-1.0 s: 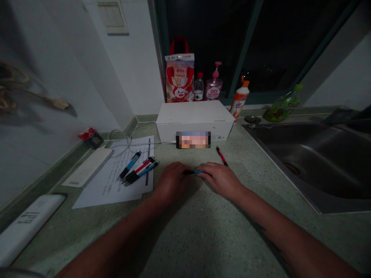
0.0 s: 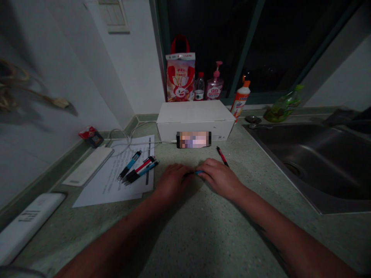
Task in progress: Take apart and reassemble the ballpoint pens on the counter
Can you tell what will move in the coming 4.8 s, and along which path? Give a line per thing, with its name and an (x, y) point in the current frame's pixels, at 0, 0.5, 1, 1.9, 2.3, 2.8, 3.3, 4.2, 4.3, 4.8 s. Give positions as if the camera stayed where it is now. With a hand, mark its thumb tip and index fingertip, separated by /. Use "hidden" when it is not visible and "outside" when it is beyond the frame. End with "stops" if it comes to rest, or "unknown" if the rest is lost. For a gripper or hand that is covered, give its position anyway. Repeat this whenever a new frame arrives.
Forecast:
blue ballpoint pen: (199, 171) (211, 156) (207, 163) (206, 165) (202, 165) (199, 167) (198, 171) stops
black pen grip section: (190, 174) (180, 168) (190, 183) (191, 186) stops
thin white ink refill: hidden (204, 152) (195, 162) (196, 177) (198, 177) (198, 177) (195, 178) (194, 176) (195, 176) (197, 178)
left hand: (190, 175)/(194, 173) (183, 169)/(185, 168) (192, 185)/(195, 185) (185, 176)/(188, 177) (187, 177)/(188, 179) (192, 185)/(191, 187) (184, 177)/(185, 179) (185, 176)/(186, 180) (184, 176)/(185, 178) (186, 175)/(185, 176)
right hand: (200, 173)/(196, 172) (212, 158)/(208, 156) (207, 164)/(201, 161) (207, 165)/(202, 164) (203, 171)/(198, 170) (198, 169)/(196, 167) (201, 170)/(200, 171) (199, 178)/(199, 179) (201, 176)/(201, 178) (205, 178)/(205, 179)

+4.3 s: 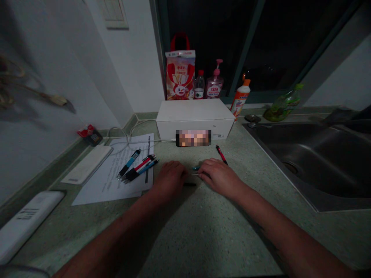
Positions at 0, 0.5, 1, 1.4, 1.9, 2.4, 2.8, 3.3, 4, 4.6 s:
black pen grip section: (191, 185) (191, 185) (190, 182) (192, 173) (193, 170) (194, 170) (194, 170) (193, 170) (199, 183) (199, 179)
left hand: (183, 174)/(185, 177) (185, 174)/(185, 174) (188, 184)/(187, 184) (187, 175)/(191, 174) (188, 172)/(190, 173) (188, 172)/(190, 173) (187, 172)/(191, 173) (188, 173)/(190, 173) (176, 172)/(181, 173) (182, 174)/(184, 174)
right hand: (201, 174)/(201, 176) (204, 176)/(204, 177) (199, 177)/(199, 176) (199, 170)/(199, 178) (196, 172)/(197, 173) (195, 170)/(195, 173) (196, 170)/(195, 174) (196, 173)/(193, 173) (196, 188)/(194, 184) (197, 182)/(196, 180)

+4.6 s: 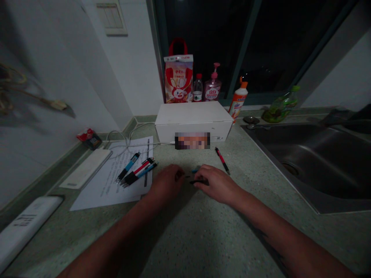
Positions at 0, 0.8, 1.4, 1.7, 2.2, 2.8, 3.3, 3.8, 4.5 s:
black pen grip section: (199, 181) (198, 174) (198, 173) (197, 173) (194, 172) (193, 171) (194, 171) (200, 190) (200, 190)
left hand: (181, 177)/(184, 177) (189, 176)/(187, 176) (190, 175)/(187, 175) (189, 176)/(190, 176) (189, 174)/(189, 172) (188, 173)/(188, 171) (189, 174)/(189, 174) (193, 188)/(195, 188) (184, 177)/(185, 180)
right hand: (196, 185)/(195, 183) (197, 177)/(196, 175) (197, 176)/(196, 175) (196, 175)/(194, 175) (197, 172)/(195, 172) (196, 173)/(195, 173) (196, 174)/(195, 174) (205, 179)/(203, 179) (205, 179)/(203, 181)

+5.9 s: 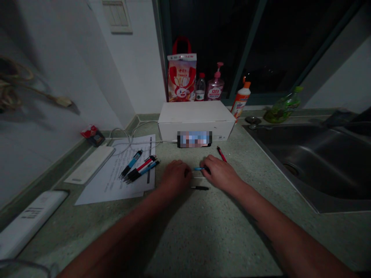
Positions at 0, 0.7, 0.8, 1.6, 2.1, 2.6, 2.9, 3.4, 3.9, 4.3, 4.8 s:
blue ballpoint pen: (198, 168) (197, 172) (197, 172) (204, 163) (204, 165) (202, 165) (204, 164) (205, 163) (199, 169) stops
black pen grip section: (202, 188) (202, 188) (202, 188) (202, 188) (202, 188) (202, 188) (201, 186) (183, 160) (191, 168) stops
thin white ink refill: (198, 178) (197, 177) (197, 177) (195, 169) (190, 165) (194, 163) (194, 161) (196, 161) hidden hidden hidden
left hand: (188, 172)/(189, 174) (188, 171)/(189, 173) (187, 171)/(189, 173) (181, 169)/(182, 171) (178, 165)/(179, 168) (193, 175)/(193, 168) (196, 185)/(196, 185) (178, 161)/(181, 163) (185, 169)/(188, 169) (186, 171)/(188, 171) (187, 167)/(188, 166)

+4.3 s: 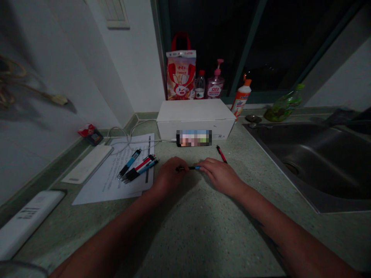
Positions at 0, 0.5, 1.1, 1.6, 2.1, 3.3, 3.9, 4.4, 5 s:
blue ballpoint pen: (198, 168) (198, 166) (198, 167) (198, 167) (198, 163) (204, 161) (226, 154) stops
black pen grip section: (190, 168) (191, 166) (191, 167) (190, 167) (190, 164) (199, 175) hidden hidden hidden
left hand: (185, 171)/(187, 170) (186, 167)/(187, 166) (186, 166)/(186, 167) (185, 167)/(187, 167) (185, 166)/(185, 166) (199, 183)/(196, 182) (194, 177)/(195, 175) (161, 160)/(163, 159) (160, 165)/(162, 165)
right hand: (200, 168)/(195, 169) (200, 168)/(195, 168) (200, 167)/(195, 167) (201, 167)/(195, 167) (203, 162)/(203, 159) (201, 160)/(202, 149) (225, 152)/(226, 150) (223, 156)/(225, 152) (216, 156)/(215, 153)

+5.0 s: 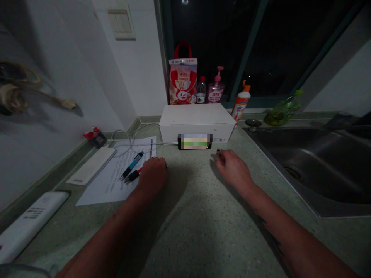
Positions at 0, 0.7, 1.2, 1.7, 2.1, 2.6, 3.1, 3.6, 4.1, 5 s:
blue ballpoint pen: hidden (196, 167) (201, 174) (200, 173) (200, 172) (200, 171) (200, 173) (200, 171) (207, 160) (200, 168)
black pen grip section: hidden (186, 170) (191, 174) (191, 174) (190, 171) (192, 172) (189, 173) (186, 172) (189, 180) (192, 188)
thin white ink refill: hidden hidden hidden hidden hidden hidden hidden (194, 171) (203, 183) (203, 183)
left hand: (161, 167)/(163, 168) (185, 173)/(188, 166) (189, 174)/(192, 173) (189, 173)/(188, 178) (188, 172)/(187, 171) (188, 172)/(188, 176) (191, 175)/(191, 171) (187, 174)/(190, 173) (190, 181)/(192, 181) (189, 176)/(192, 176)
right hand: (217, 159)/(216, 156) (203, 166)/(201, 170) (200, 177)/(199, 183) (199, 175)/(196, 175) (200, 174)/(197, 174) (200, 174)/(196, 173) (199, 174)/(195, 175) (201, 173)/(196, 173) (208, 163)/(204, 159) (200, 170)/(197, 168)

